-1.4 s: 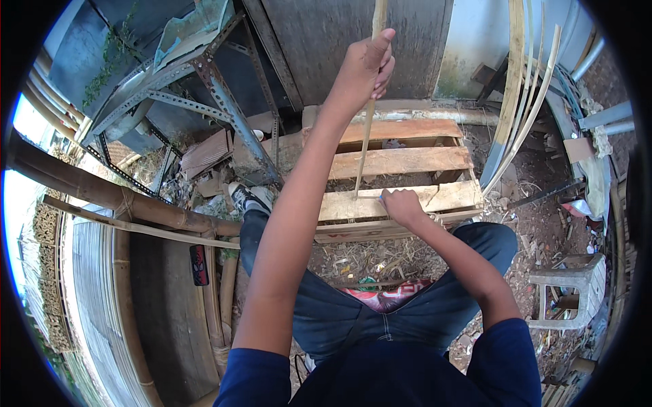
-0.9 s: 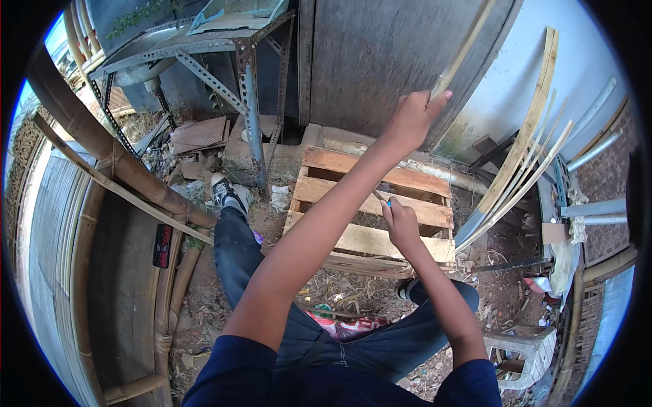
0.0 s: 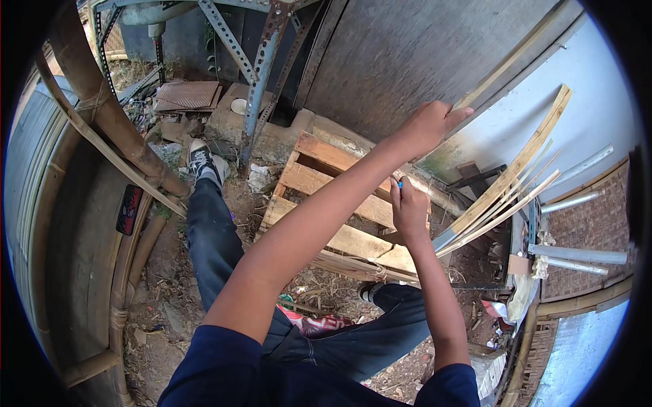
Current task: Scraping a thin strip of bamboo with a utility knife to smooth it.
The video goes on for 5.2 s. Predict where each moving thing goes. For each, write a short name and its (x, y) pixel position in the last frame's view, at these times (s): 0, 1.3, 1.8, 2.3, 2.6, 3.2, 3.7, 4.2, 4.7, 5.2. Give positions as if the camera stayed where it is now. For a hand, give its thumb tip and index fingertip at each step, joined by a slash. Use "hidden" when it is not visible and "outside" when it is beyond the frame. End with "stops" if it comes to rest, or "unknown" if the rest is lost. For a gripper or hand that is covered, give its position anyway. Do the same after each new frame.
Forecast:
thin pale bamboo strip: (461, 105) (464, 117) (416, 133) (408, 137) (400, 168) (371, 117) (386, 145) (364, 154) (337, 170) (341, 163)
blue-handled utility knife: (398, 182) (368, 202) (339, 217) (371, 233) (359, 242) (372, 261) (364, 253) (355, 266) (357, 266) (347, 237)
left hand: (475, 112)/(438, 128) (481, 124)/(444, 137) (462, 106)/(435, 126) (474, 86)/(441, 107) (466, 101)/(439, 121) (395, 67)/(402, 90) (404, 96)/(409, 125) (366, 158)/(368, 168) (291, 179)/(318, 181) (307, 209)/(334, 211)
right hand: (390, 181)/(400, 188) (361, 200)/(369, 207) (338, 222)/(347, 225) (350, 241)/(358, 239) (338, 249)/(345, 247) (365, 263)/(363, 265) (336, 258)/(349, 258) (336, 269)/(345, 273) (340, 276)/(350, 276) (344, 238)/(336, 236)

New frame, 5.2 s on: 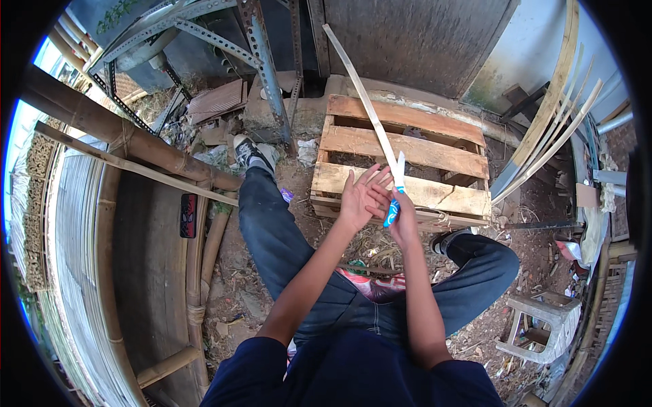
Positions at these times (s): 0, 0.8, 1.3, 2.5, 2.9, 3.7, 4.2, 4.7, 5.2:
thin pale bamboo strip: (371, 114) (385, 147) (385, 147) (385, 140) (385, 147) (373, 135) (381, 139) (387, 130) (436, 128)
blue-handled utility knife: (398, 188) (371, 189) (327, 205) (415, 201) (422, 196) (421, 173) (424, 220) (435, 217) (432, 220)
left hand: (350, 168)/(379, 164) (246, 233)/(270, 224) (237, 212)/(233, 200) (216, 156)/(229, 143) (163, 103)/(198, 71) (224, 165)/(224, 167) (278, 150)/(289, 148) (379, 246)/(383, 244) (385, 262)/(386, 258)
right hand: (394, 189)/(387, 189) (361, 198)/(359, 200) (315, 218)/(324, 218) (404, 206)/(403, 209) (413, 200)/(410, 203) (412, 178)/(409, 183) (407, 233)/(420, 230) (414, 224)/(425, 229) (411, 219)/(417, 226)

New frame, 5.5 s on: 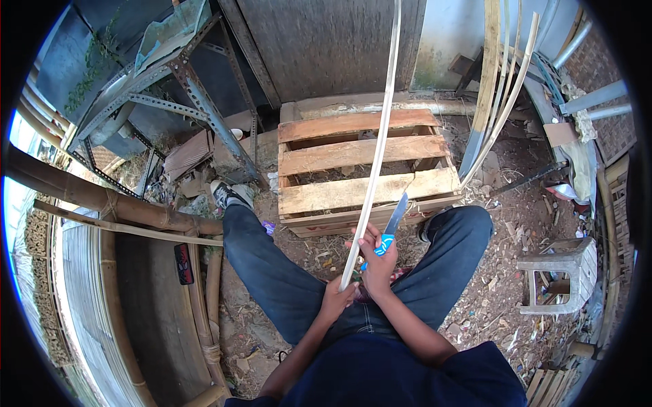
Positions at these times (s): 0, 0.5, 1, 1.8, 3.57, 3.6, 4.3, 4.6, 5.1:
thin pale bamboo strip: (382, 140) (387, 198) (392, 168) (392, 165) (387, 161) (387, 160) (390, 172) (388, 176) (388, 177)
blue-handled utility knife: (388, 233) (381, 255) (385, 212) (361, 245) (265, 190) (270, 184) (383, 229) (378, 222) (379, 225)
left hand: (356, 282)/(354, 285) (340, 310)/(333, 313) (360, 247)/(357, 252) (357, 255)/(355, 255) (352, 255)/(350, 259) (352, 254)/(350, 258) (362, 265)/(361, 265) (353, 253)/(358, 257) (363, 267)/(355, 260)
right hand: (362, 239)/(374, 241) (355, 268)/(365, 261) (387, 216)/(389, 224) (363, 250)/(371, 253) (281, 197)/(285, 194) (283, 191)/(289, 190) (368, 241)/(381, 247) (364, 235)/(375, 240) (372, 234)/(374, 237)

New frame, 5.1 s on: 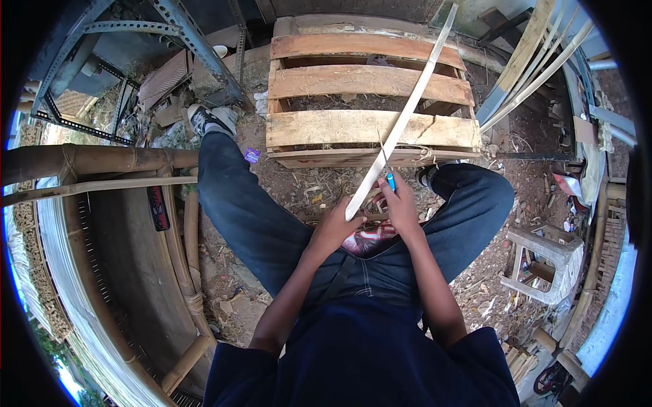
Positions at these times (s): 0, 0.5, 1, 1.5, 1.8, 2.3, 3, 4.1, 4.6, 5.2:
blue-handled utility knife: (388, 171) (376, 202) (390, 203) (400, 199) (402, 188) (368, 205) (416, 151) (395, 189) (436, 154) (389, 195)
left hand: (365, 218)/(355, 207) (361, 212)/(356, 204) (359, 209)/(354, 203) (356, 207)/(348, 204) (360, 209)/(351, 205) (362, 219)/(356, 223) (364, 226)/(357, 225) (366, 228)/(361, 235) stops
right hand: (380, 180)/(380, 183) (377, 210)/(390, 212) (391, 211)/(404, 214) (401, 206)/(413, 211) (404, 195)/(413, 202) (370, 212)/(375, 215) (415, 159)/(421, 166) (399, 191)/(405, 193) (420, 157)/(427, 166) (389, 203)/(394, 207)

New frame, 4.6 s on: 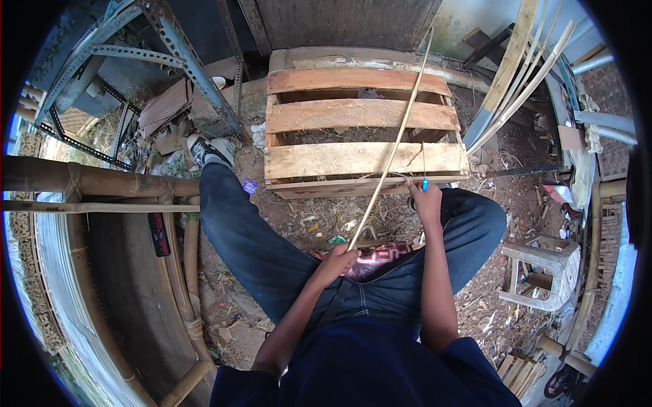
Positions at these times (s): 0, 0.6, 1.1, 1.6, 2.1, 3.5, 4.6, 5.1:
blue-handled utility knife: (425, 179) (380, 221) (366, 246) (360, 235) (358, 229) (357, 238) (358, 243) (353, 240)
left hand: (358, 251)/(353, 257) (358, 251)/(354, 258) (358, 256)/(356, 252) (353, 247)/(349, 244) (349, 244)/(345, 236) (354, 247)/(346, 250) stops
right hand: (409, 183)/(417, 192) (381, 229)/(386, 233) (365, 251)/(372, 254) (369, 236)/(372, 237) (365, 228)/(369, 229) (357, 242)/(364, 245) (360, 247)/(369, 250) (360, 242)/(367, 243)

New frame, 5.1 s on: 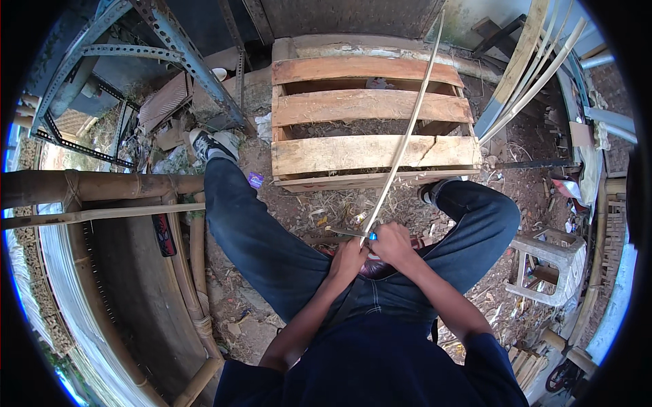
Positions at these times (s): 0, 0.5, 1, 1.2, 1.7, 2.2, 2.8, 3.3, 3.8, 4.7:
blue-handled utility knife: (366, 235) (364, 223) (425, 184) (383, 233) (401, 203) (428, 174) (377, 229) (408, 182) (416, 199) (371, 235)
right hand: (374, 238)/(380, 238) (371, 227)/(378, 226) (420, 187)/(426, 192) (381, 237)/(388, 239) (402, 208)/(408, 211) (426, 181)/(433, 186) (379, 234)/(388, 233) (411, 185)/(416, 190) (410, 203)/(417, 209) (374, 240)/(382, 241)

